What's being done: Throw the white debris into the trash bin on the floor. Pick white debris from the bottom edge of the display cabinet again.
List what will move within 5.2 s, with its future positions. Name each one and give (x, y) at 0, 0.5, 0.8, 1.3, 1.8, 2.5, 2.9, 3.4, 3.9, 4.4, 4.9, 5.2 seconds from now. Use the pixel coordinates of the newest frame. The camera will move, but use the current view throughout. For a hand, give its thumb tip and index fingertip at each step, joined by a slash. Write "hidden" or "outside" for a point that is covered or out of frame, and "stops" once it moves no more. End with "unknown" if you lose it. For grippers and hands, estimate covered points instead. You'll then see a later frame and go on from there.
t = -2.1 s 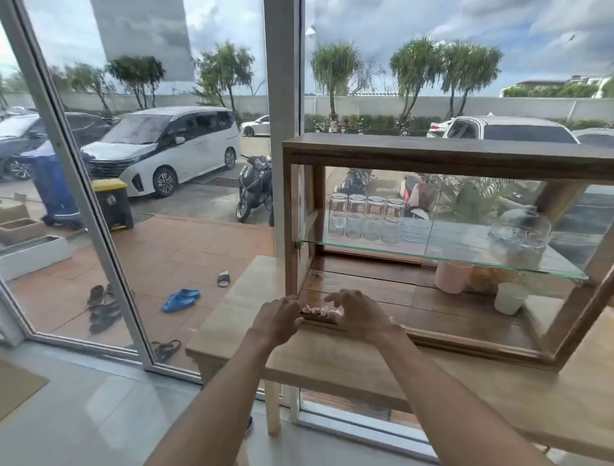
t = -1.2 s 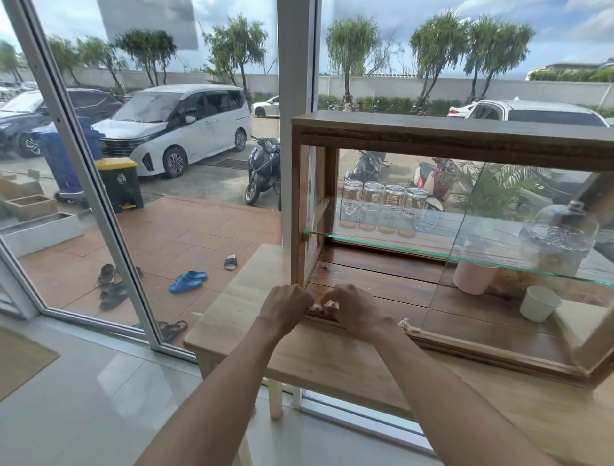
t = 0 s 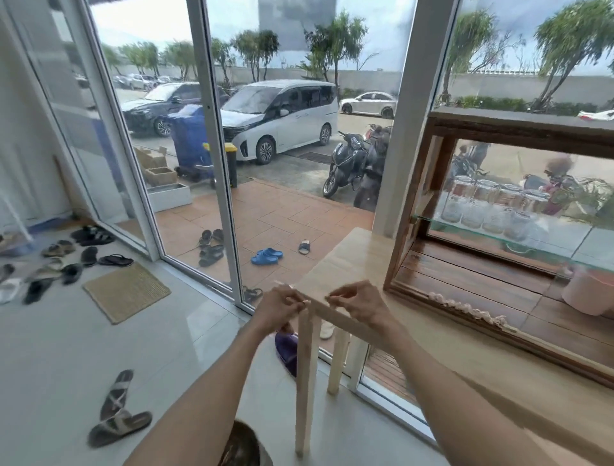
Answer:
white debris clump: (304, 302) (224, 371) (210, 424) (220, 457) outside stops
white debris clump: (331, 304) (250, 362) (239, 404) (242, 430) (234, 464) stops
white debris clump: (438, 299) (438, 299) (438, 299) (438, 299) (438, 299) (438, 299) (438, 299) (438, 299) (439, 297) (440, 297) (435, 289) (427, 279)
white debris clump: (464, 308) (464, 308) (464, 308) (464, 308) (464, 308) (464, 308) (464, 308) (464, 308) (471, 307) (459, 301) (456, 299) (456, 293)
left hand: (304, 305)/(303, 307) (214, 369)/(212, 371) (197, 413)/(194, 418) (205, 424)/(204, 433) (202, 433)/(205, 439) (206, 339)/(203, 342) (290, 286)/(285, 286) (413, 298)/(407, 300) (443, 296)/(442, 289) (444, 298)/(444, 294) (435, 287)/(435, 287) (430, 279)/(426, 278)
right hand: (329, 303)/(330, 299) (239, 362)/(241, 361) (222, 399)/(227, 398) (223, 412)/(229, 418) (236, 409)/(235, 408) (242, 334)/(243, 324) (323, 291)/(324, 279) (458, 309)/(455, 300) (463, 309)/(457, 300) (451, 302)/(447, 299) (451, 299)/(449, 297) (453, 296)/(449, 295)

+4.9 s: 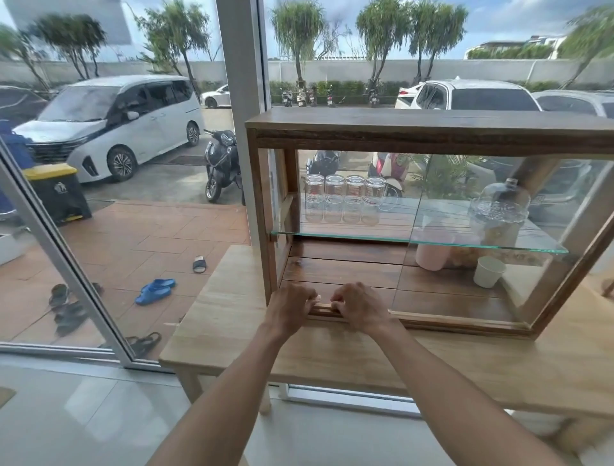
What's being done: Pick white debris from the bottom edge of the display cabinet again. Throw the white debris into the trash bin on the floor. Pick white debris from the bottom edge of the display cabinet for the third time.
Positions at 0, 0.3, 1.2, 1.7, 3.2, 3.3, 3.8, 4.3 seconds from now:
white debris clump: (316, 299) (305, 292) (172, 362) outside outside stops
white debris clump: (335, 305) (333, 298) (199, 347) outside outside stops
left hand: (316, 296)/(316, 295) (308, 291)/(305, 289) (164, 373)/(162, 370) outside outside outside/(8, 462) (147, 335)/(142, 327) (297, 312)/(292, 306)
right hand: (332, 303)/(330, 301) (333, 299)/(330, 299) (187, 357)/(188, 353) outside (89, 443)/(93, 429) (87, 415)/(90, 400) (194, 323)/(196, 306) (355, 311)/(349, 297)

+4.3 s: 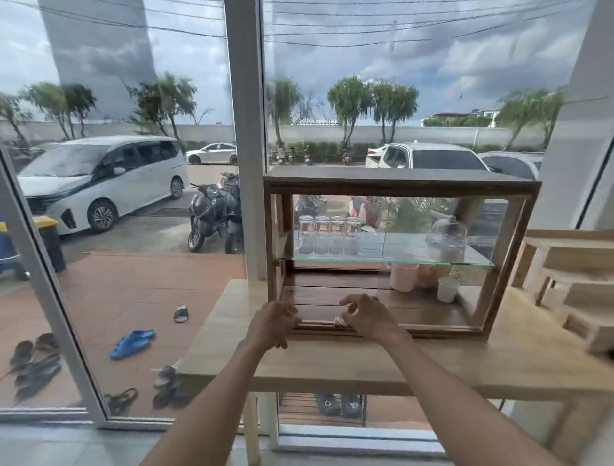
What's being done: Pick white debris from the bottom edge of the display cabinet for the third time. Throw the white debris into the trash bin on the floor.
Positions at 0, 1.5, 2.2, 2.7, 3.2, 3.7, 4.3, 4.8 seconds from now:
white debris clump: (339, 322) (347, 319) (313, 309) (206, 346) outside outside outside hidden
white debris clump: hidden (355, 319) (331, 308) (225, 338) outside outside outside hidden
left hand: (300, 319)/(295, 316) (346, 317)/(346, 316) (316, 308)/(311, 313) (211, 343)/(208, 351) outside outside outside (41, 423)/(33, 428)
right hand: (346, 314)/(340, 306) (357, 315)/(357, 318) (328, 312)/(331, 313) (233, 344)/(233, 342) outside outside outside (113, 386)/(117, 369)

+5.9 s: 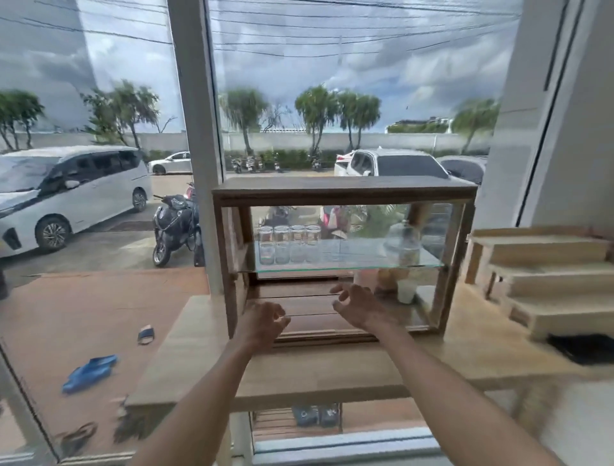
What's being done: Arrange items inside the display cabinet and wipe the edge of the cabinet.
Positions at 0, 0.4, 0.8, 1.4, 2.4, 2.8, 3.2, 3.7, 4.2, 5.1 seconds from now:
left hand: (289, 317)/(284, 316) (301, 358)/(296, 351) (296, 366)/(291, 370) (305, 369)/(290, 345) (306, 370)/(291, 347) (306, 369)/(292, 347) (305, 368)/(291, 346) (304, 368)/(291, 347) (304, 368)/(290, 347) (332, 366)/(311, 344)
right hand: (334, 303)/(330, 294) (387, 284)/(387, 266) (396, 284)/(401, 252) (376, 296)/(400, 253) (418, 286)/(423, 266) (410, 283)/(425, 274) (387, 294)/(401, 287) (345, 317)/(359, 298) (347, 326)/(349, 303) (390, 366)/(383, 349)

